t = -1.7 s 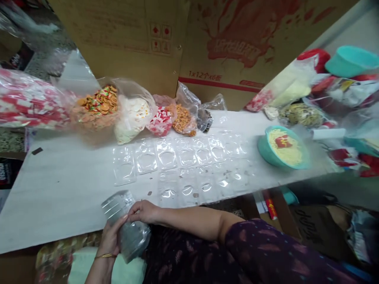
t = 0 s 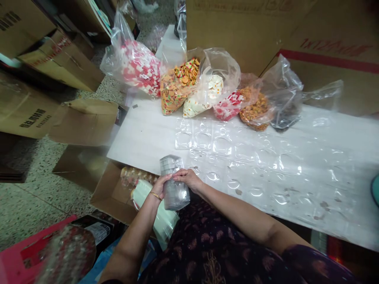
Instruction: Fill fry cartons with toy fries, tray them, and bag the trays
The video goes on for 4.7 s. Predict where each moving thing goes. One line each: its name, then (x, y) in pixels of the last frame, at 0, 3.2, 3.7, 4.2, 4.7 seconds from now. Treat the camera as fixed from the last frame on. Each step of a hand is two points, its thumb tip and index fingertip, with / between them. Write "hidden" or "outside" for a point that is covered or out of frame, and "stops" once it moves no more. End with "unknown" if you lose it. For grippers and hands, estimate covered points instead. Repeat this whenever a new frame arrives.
large stack of clear plastic trays: (174, 182) (139, 163) stops
thin stack of clear plastic trays: hidden (156, 169) (166, 164) (185, 162) (257, 192)
left hand: (172, 175)/(174, 176) (160, 162)/(156, 157) (171, 158)/(166, 153) (191, 156)/(186, 151) (251, 171)/(257, 179)
right hand: (173, 179)/(172, 176) (187, 154)/(190, 145) (226, 148)/(235, 142) (288, 157)/(299, 157) (255, 185)/(251, 184)

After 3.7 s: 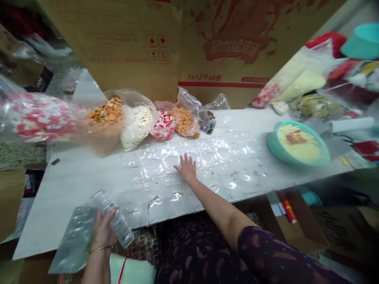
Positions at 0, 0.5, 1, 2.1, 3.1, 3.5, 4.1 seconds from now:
large stack of clear plastic trays: (74, 239) (74, 239) (74, 239) (74, 239) (74, 239) (74, 239) (81, 228)
thin stack of clear plastic trays: (114, 219) (134, 204) (206, 197) (135, 248) hidden hidden hidden
left hand: (117, 207)/(112, 203) (138, 194)/(134, 190) (196, 180)/(204, 184) (129, 234)/(136, 229) unknown
right hand: (176, 165)/(182, 155) (221, 152)/(228, 148) (200, 193)/(199, 192) (128, 251)/(130, 250) (114, 171)/(113, 172) (110, 198)/(107, 190) (152, 217)/(145, 212)

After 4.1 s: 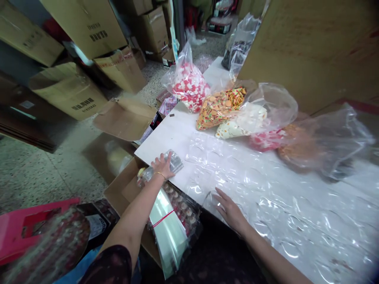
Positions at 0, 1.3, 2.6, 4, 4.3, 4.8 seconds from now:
large stack of clear plastic trays: (166, 166) (159, 141) stops
clear plastic tray: hidden hidden hidden (193, 172) (196, 176) (210, 201)
left hand: (175, 175)/(169, 154) (215, 202)/(213, 188) (215, 196)/(207, 181) (187, 171)/(197, 170) (197, 174)/(204, 173) (165, 146)/(155, 138)
right hand: (216, 205)/(211, 196) (250, 243)/(243, 232) outside (192, 175)/(193, 174) (198, 179)/(197, 176) (227, 194)/(225, 200)

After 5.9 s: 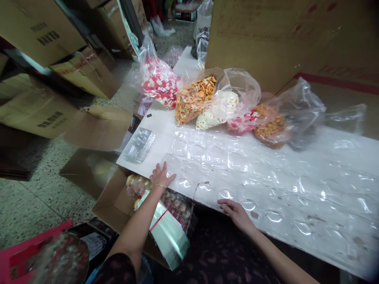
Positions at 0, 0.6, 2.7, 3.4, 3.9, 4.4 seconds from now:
handful of orange toy food pieces: hidden hidden (224, 79) (268, 195) (326, 243) (356, 250)
small orange toy food piece: hidden hidden hidden (298, 199) outside outside
left hand: (175, 174)/(165, 162) (174, 166)/(160, 157) (187, 173)/(190, 167) (265, 185)/(271, 187) (334, 237)/(325, 227) (371, 250)/(354, 235)
right hand: (220, 204)/(217, 202) (242, 227)/(237, 223) (219, 83)/(219, 77) (292, 200)/(285, 190) outside outside/(376, 241)

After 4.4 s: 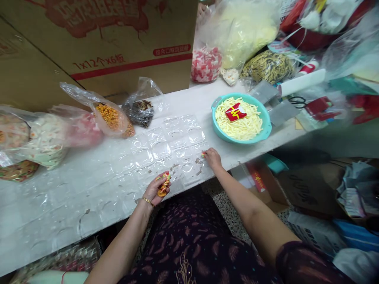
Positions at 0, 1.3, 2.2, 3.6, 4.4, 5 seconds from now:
handful of orange toy food pieces: (164, 185) (164, 183) (161, 192) (135, 214) (124, 228) (121, 213)
small orange toy food piece: hidden hidden (166, 181) (168, 171) stops
left hand: (168, 179)/(167, 173) (167, 178)/(167, 172) (163, 183)/(164, 184) (136, 207)/(137, 199) (125, 217)/(127, 212) (123, 208)/(122, 196)
right hand: (206, 155)/(203, 155) (173, 167)/(172, 166) (165, 181)/(167, 180) (148, 178)/(146, 179) (128, 189)/(127, 189) (122, 203)/(124, 203)

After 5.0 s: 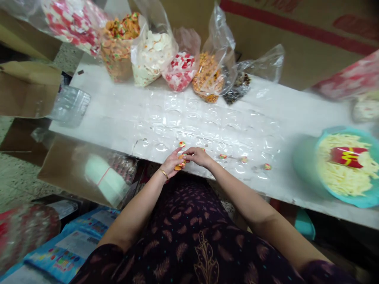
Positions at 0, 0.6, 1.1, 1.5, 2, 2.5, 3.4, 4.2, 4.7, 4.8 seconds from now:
handful of orange toy food pieces: (180, 163) (213, 157) (236, 155) (240, 157) (241, 158) (224, 157) (212, 156) (210, 148) (206, 149) (205, 150)
small orange toy food piece: hidden hidden hidden hidden (248, 149) (258, 121) stops
left hand: (186, 160)/(184, 149) (220, 151)/(216, 150) (243, 150)/(240, 149) (248, 153)/(243, 150) (251, 150)/(245, 147) (227, 152)/(226, 145) (215, 153)/(215, 144) (214, 142)/(215, 137) (212, 141)/(209, 140) (211, 142)/(207, 141)
right hand: (184, 155)/(182, 155) (284, 131)/(280, 132) (282, 137)/(277, 129) (285, 135)/(280, 129) (252, 146)/(248, 145) (262, 127)/(254, 123) (239, 118)/(237, 118) (215, 143)/(212, 140) stops

